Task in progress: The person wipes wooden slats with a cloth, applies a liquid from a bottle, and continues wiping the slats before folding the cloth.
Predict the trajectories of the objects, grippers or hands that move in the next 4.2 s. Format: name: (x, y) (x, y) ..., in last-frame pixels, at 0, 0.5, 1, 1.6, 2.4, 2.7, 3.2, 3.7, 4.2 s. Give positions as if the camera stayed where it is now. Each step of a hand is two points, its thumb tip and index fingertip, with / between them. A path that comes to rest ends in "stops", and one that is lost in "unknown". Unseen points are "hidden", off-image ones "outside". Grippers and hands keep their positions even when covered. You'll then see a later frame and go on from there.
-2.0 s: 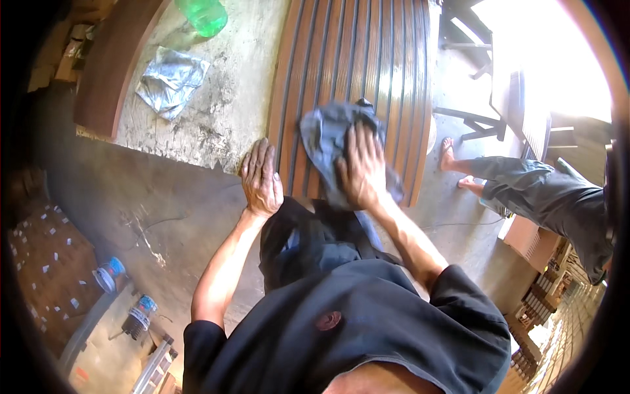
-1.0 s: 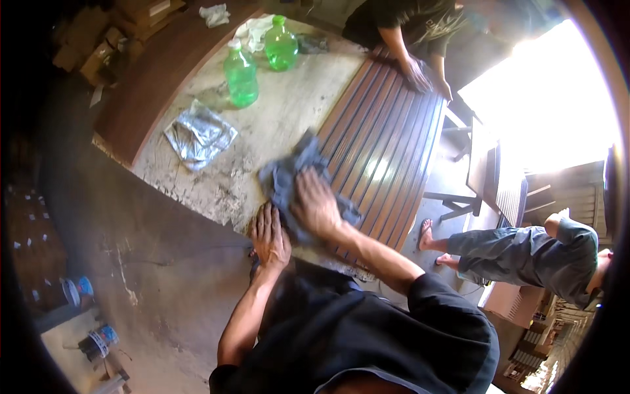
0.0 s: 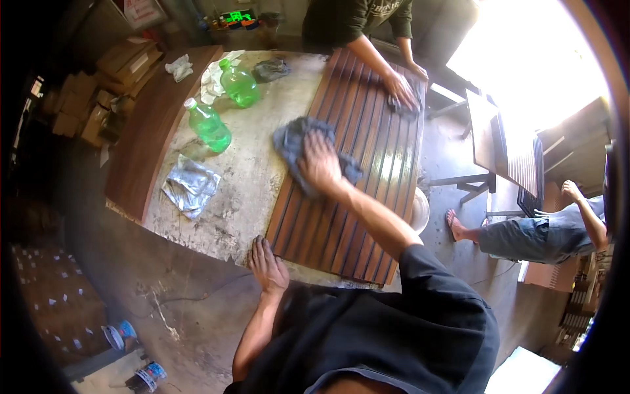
blue-grey wiping cloth: (311, 156) (312, 158) (303, 193) (295, 222) (300, 213) (301, 195) (302, 190) (292, 201) (312, 158)
left hand: (277, 259)/(263, 242) (279, 258)/(266, 241) (274, 261)/(260, 243) (273, 260)/(259, 242) (294, 234)/(281, 214) (316, 194)/(297, 169) (311, 214)/(298, 181) (307, 215)/(310, 188) (323, 170)/(325, 146)
right hand: (296, 165)/(302, 141) (300, 165)/(305, 141) (299, 196)/(299, 170) (291, 229)/(286, 202) (323, 204)/(325, 181) (384, 205)/(402, 190) (384, 203)/(399, 188) (385, 199)/(399, 185) (386, 196)/(400, 182)

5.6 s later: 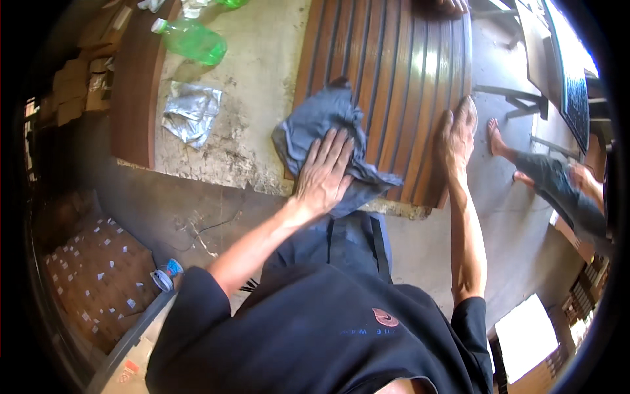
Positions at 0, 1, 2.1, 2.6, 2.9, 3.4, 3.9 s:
blue-grey wiping cloth: (327, 146) (362, 85) (329, 44) (361, 38) (346, 96) (390, 114) (406, 112)
left hand: (350, 165)/(351, 129) (391, 103)/(381, 70) (349, 53)/(330, 27) (385, 35)/(369, 8) (366, 115)/(364, 81) (403, 136)/(410, 102) (421, 132)/(428, 102)
right hand: (451, 113)/(468, 99) (440, 102)/(459, 89) (441, 111)/(459, 94) (458, 107)/(477, 96) (448, 133)/(469, 120) (449, 139)/(460, 124) (441, 158)/(437, 142)

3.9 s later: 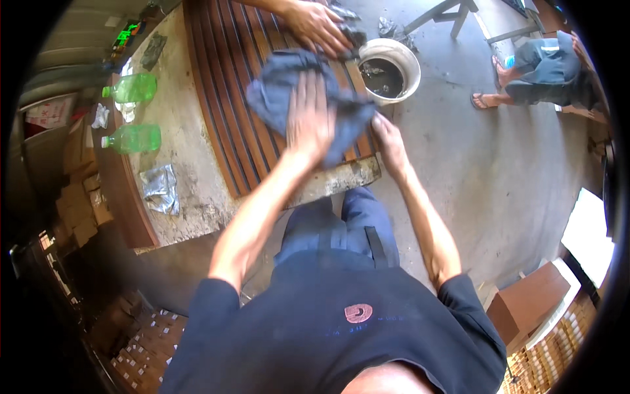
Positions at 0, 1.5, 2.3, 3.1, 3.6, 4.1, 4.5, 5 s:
blue-grey wiping cloth: (307, 100) (307, 162) (301, 203) (300, 173) (287, 71) (321, 183) (294, 101) (306, 104)
left hand: (335, 108)/(321, 77) (294, 203)/(290, 185) (233, 200)/(211, 188) (229, 204)/(207, 190) (235, 210)/(213, 196) (238, 203)/(217, 189) (237, 197)/(217, 183) (238, 195)/(218, 181)
right hand: (374, 119)/(368, 106) (316, 210)/(341, 180) (311, 235)/(302, 226) (296, 187)/(296, 161) (264, 67)/(263, 42) (318, 192)/(317, 166) (299, 126)/(297, 100) (312, 111)/(312, 90)

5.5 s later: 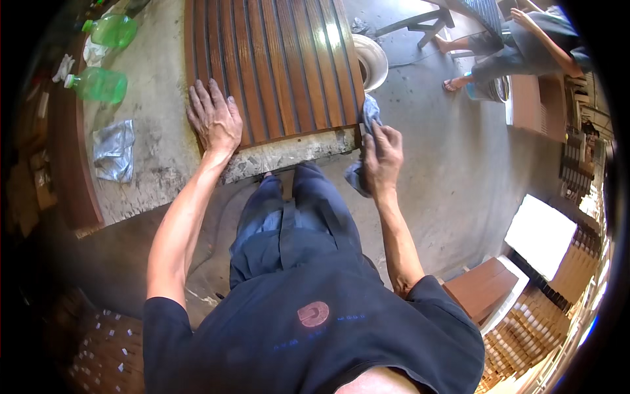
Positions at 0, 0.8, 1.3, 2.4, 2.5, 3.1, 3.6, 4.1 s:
blue-grey wiping cloth: (367, 143) (374, 117) (366, 139) (349, 147) (348, 155) (345, 155) (348, 116) (342, 98)
right hand: (369, 134)/(374, 119) (368, 95)/(370, 94) (364, 112)/(367, 112) (349, 120)/(356, 123) (348, 119)/(356, 123) (342, 117)/(351, 115) (341, 81)/(350, 81) (333, 69)/(342, 68)

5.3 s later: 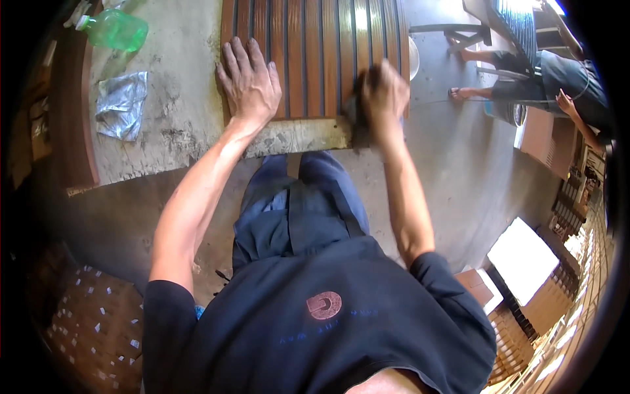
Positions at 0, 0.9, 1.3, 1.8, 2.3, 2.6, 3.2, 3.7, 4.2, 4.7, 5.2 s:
blue-grey wiping cloth: (364, 106) (454, 74) (357, 140) (294, 76) (315, 56) outside outside (314, 24) (322, 5) (321, 17) (319, 27)
left hand: (271, 60)/(252, 36) (298, 35)/(278, 13) (325, 88)/(358, 98) (297, 77)/(287, 57) (321, 49)/(328, 27) outside outside (323, 11)/outside outside (330, 14)/outside (329, 16)/(332, 3)
right hand: (367, 66)/(375, 67) (477, 57)/(469, 49) (382, 105)/(373, 87) (419, 44)/(436, 33) (422, 43)/(443, 29) (418, 40)/(438, 22) (419, 40)/(437, 21) (424, 42)/(443, 25) (426, 43)/(445, 26) (418, 35)/(437, 18) unknown

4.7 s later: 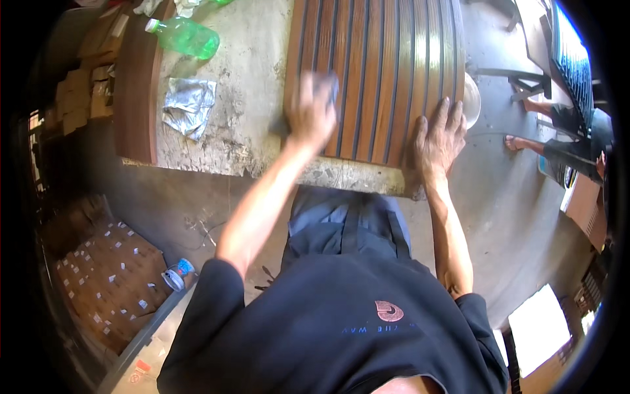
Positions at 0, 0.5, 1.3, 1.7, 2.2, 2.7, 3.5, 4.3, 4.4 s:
blue-grey wiping cloth: (315, 102) (316, 110) (317, 107) (340, 159) (340, 167) (343, 155) outside (299, 45) (296, 36)
left hand: (326, 97)/(332, 80) (328, 98)/(330, 84) (329, 89)/(332, 75) (350, 142)/(358, 125) (350, 152)/(360, 134) (355, 146)/(365, 128) outside (310, 32)/(312, 16) (311, 24)/(314, 10)

